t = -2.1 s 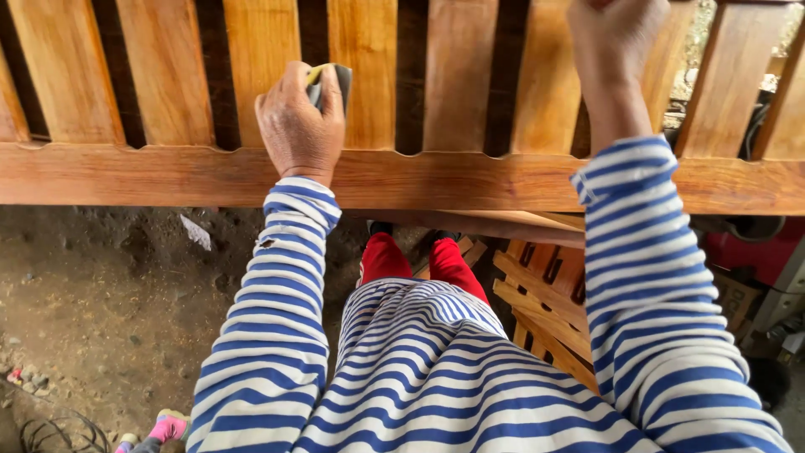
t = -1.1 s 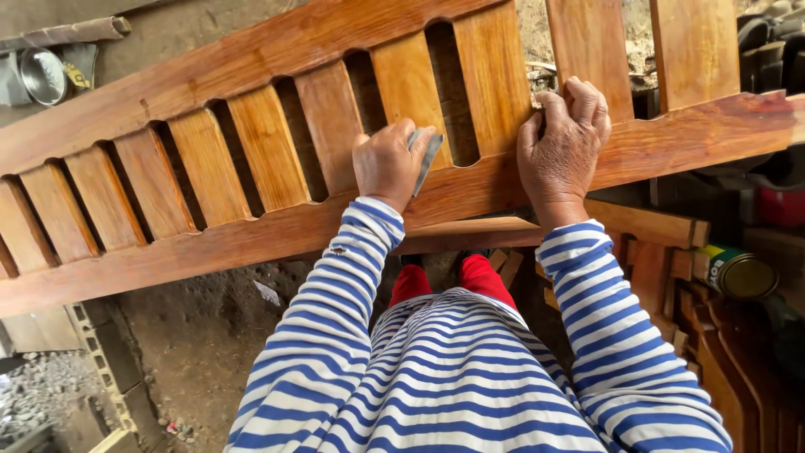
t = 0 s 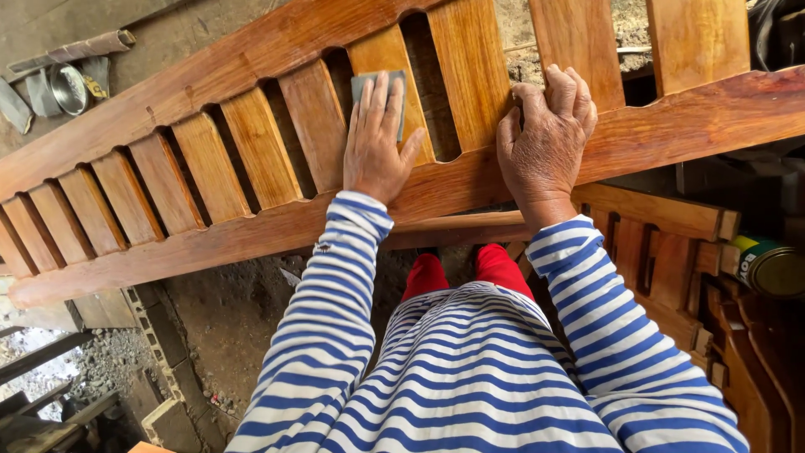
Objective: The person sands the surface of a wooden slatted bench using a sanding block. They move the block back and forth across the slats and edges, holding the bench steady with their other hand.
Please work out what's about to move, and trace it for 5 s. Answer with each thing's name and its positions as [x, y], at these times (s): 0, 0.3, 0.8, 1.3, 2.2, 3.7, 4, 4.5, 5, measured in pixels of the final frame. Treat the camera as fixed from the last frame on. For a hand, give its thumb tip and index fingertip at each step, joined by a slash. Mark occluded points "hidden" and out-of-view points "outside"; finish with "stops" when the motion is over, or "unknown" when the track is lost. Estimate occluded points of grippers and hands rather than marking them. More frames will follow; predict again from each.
grey and yellow sanding block: [377, 103] [373, 77] [378, 67] [375, 81] [403, 164] [381, 73] [394, 144] [398, 165] [369, 98]
left hand: [419, 127]/[394, 79] [402, 96]/[390, 58] [404, 83]/[394, 48] [407, 92]/[395, 65] [430, 173]/[424, 145] [414, 91]/[406, 65] [419, 149]/[416, 124] [415, 174]/[413, 148] [397, 109]/[387, 79]
right hand: [515, 114]/[512, 93] [516, 113]/[512, 99] [513, 115]/[511, 99] [512, 116]/[517, 97] [510, 117]/[513, 94] [511, 113]/[515, 96] [509, 112]/[512, 95] [508, 120]/[509, 93] [531, 90]/[586, 38]

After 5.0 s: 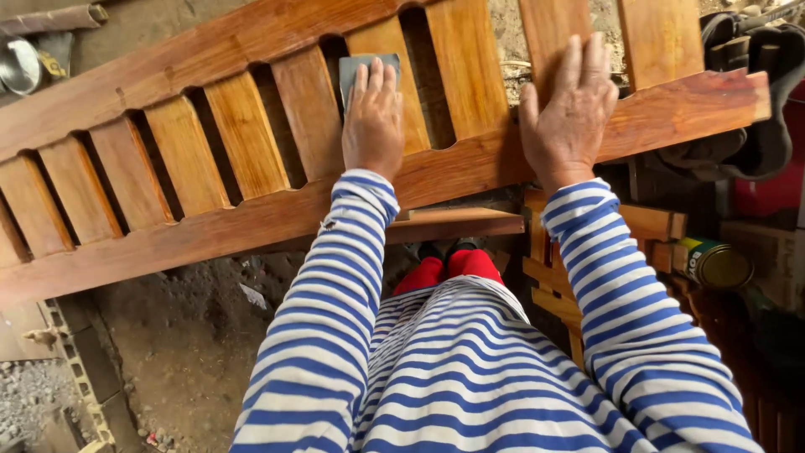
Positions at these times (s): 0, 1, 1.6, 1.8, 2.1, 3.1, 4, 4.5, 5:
grey and yellow sanding block: [370, 83] [376, 118] [376, 118] [377, 131] [386, 147] [395, 115] [388, 87] [402, 135] [408, 147]
left hand: [398, 96]/[388, 66] [405, 133]/[395, 103] [408, 134]/[397, 105] [404, 144]/[399, 123] [416, 155]/[410, 136] [422, 127]/[412, 102] [417, 96]/[409, 73] [430, 141]/[421, 119] [440, 151]/[430, 128]
right hand: [527, 82]/[578, 35] [534, 77]/[578, 36] [530, 86]/[582, 27] [528, 96]/[581, 21] [530, 106]/[585, 29] [537, 101]/[591, 20] stops

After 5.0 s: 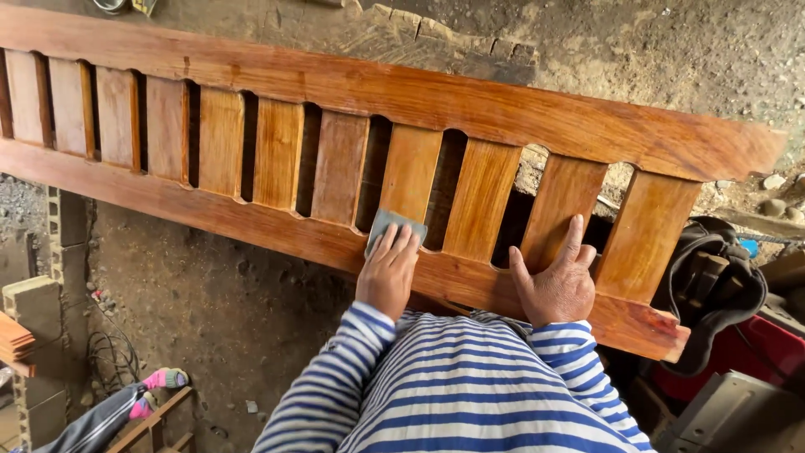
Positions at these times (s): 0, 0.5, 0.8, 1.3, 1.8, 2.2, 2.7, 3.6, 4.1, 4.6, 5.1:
grey and yellow sanding block: [395, 234] [406, 210] [413, 176] [398, 217] [405, 151] [395, 194] [431, 200] [412, 220] [400, 214] [375, 242] [382, 243]
left hand: [418, 250]/[420, 228] [426, 230]/[429, 207] [428, 201]/[432, 181] [416, 235]/[419, 216] [416, 165]/[420, 152] [364, 178]/[377, 179] [303, 175]/[291, 159] [298, 179]/[287, 153] stops
right hand: [511, 254]/[583, 217] [512, 254]/[579, 215] [514, 251]/[576, 211] [513, 250]/[575, 210] [519, 244]/[561, 213] [412, 218]/[422, 197] [430, 199]/[426, 188] [416, 224]/[407, 205] [395, 208]/[394, 200] [366, 251]/[381, 236] [374, 234]/[385, 236]

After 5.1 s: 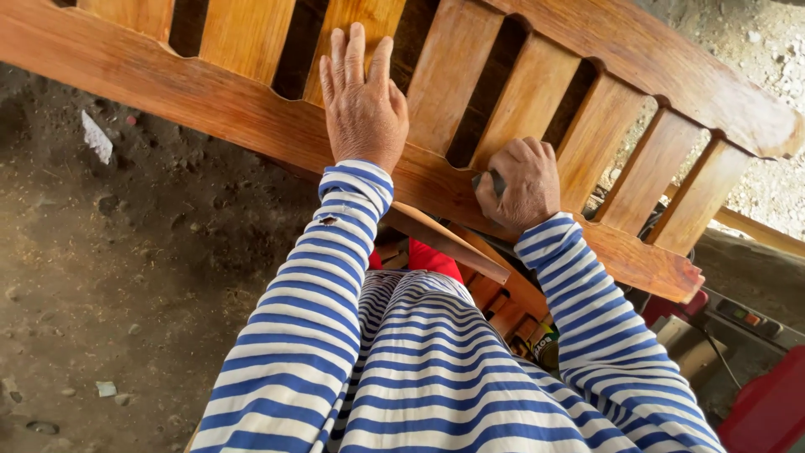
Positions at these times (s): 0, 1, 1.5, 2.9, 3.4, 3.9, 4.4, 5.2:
grey and yellow sanding block: [493, 185] [514, 95] [521, 102] [505, 158] [541, 94] [539, 111] [507, 175] [540, 99]
left hand: [386, 85]/[387, 39] [387, 94]/[389, 42] [393, 99]/[396, 50] [389, 93]/[395, 61] [392, 90]/[397, 65] stops
right hand: [487, 173]/[495, 177] [534, 41]/[534, 80] [539, 47]/[540, 83] [514, 113]/[520, 148] [552, 42]/[558, 50] [530, 115]/[538, 82] [493, 183]/[496, 169] [526, 116]/[523, 90]

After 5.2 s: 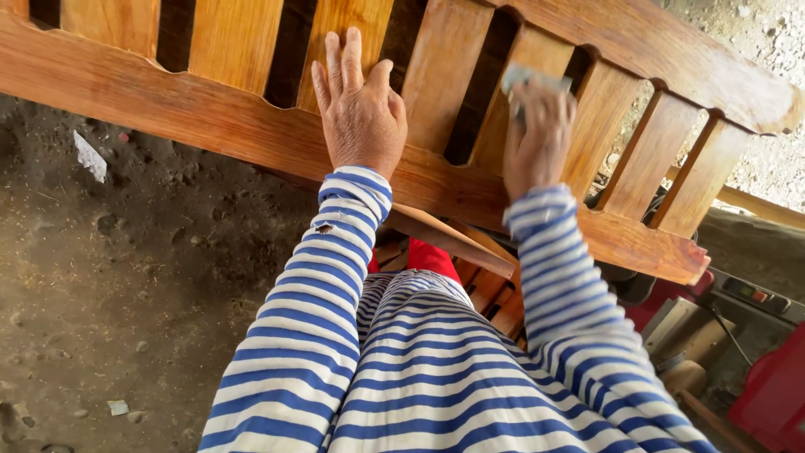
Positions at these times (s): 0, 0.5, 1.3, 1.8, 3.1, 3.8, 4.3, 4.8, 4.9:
grey and yellow sanding block: [533, 93] [539, 48] [514, 171] [498, 196] [521, 154] [528, 89] [548, 62] [514, 146] [530, 103]
left hand: [382, 93]/[390, 72] [382, 93]/[391, 72] [384, 91]/[392, 73] [403, 92]/[408, 71] [386, 110]/[379, 80] [373, 117]/[367, 83] [372, 121]/[374, 91] [376, 122]/[380, 98] [378, 123]/[383, 99]
right hand: [520, 111]/[516, 85] [538, 52]/[534, 45] [501, 184]/[507, 171] [503, 216]/[496, 209] [513, 157]/[513, 143] [518, 107]/[519, 82] [540, 83]/[542, 54] [515, 167]/[507, 137] [529, 125]/[523, 95]

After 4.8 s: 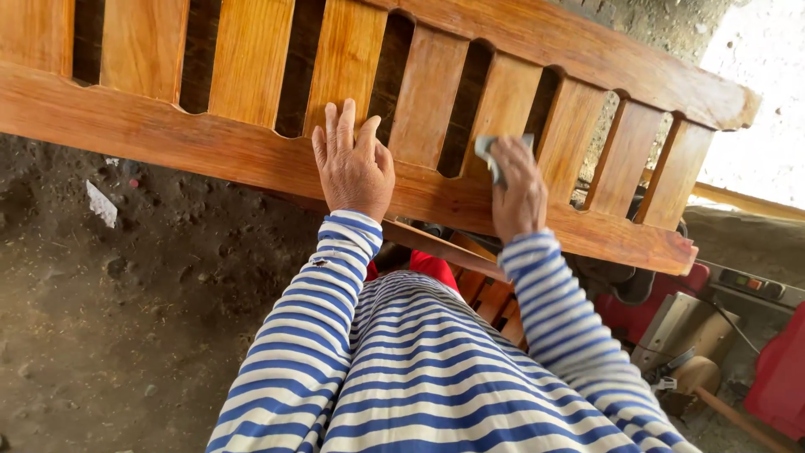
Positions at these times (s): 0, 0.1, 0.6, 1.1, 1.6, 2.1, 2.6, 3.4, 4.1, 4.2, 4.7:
grey and yellow sanding block: [501, 156] [511, 117] [499, 170] [480, 154] [494, 115] [514, 72] [510, 108] [516, 75] [537, 183] [534, 180] [514, 128]
left hand: [373, 142]/[375, 120] [374, 142]/[377, 121] [377, 144]/[380, 124] [379, 144]/[382, 125] [381, 145]/[384, 128] [382, 149]/[387, 128] [381, 144]/[387, 129] [380, 147]/[389, 129] [499, 157]/[492, 127] [528, 176]/[515, 144] [524, 136]/[533, 120]
right hand: [503, 175]/[493, 148] [512, 136]/[504, 110] [489, 185]/[491, 161] [477, 169]/[474, 137] [485, 140]/[483, 114] [508, 92]/[507, 70] [501, 130]/[500, 105] [506, 97]/[507, 75] [562, 178]/[550, 170] [557, 186]/[553, 178] [572, 183]/[561, 180]

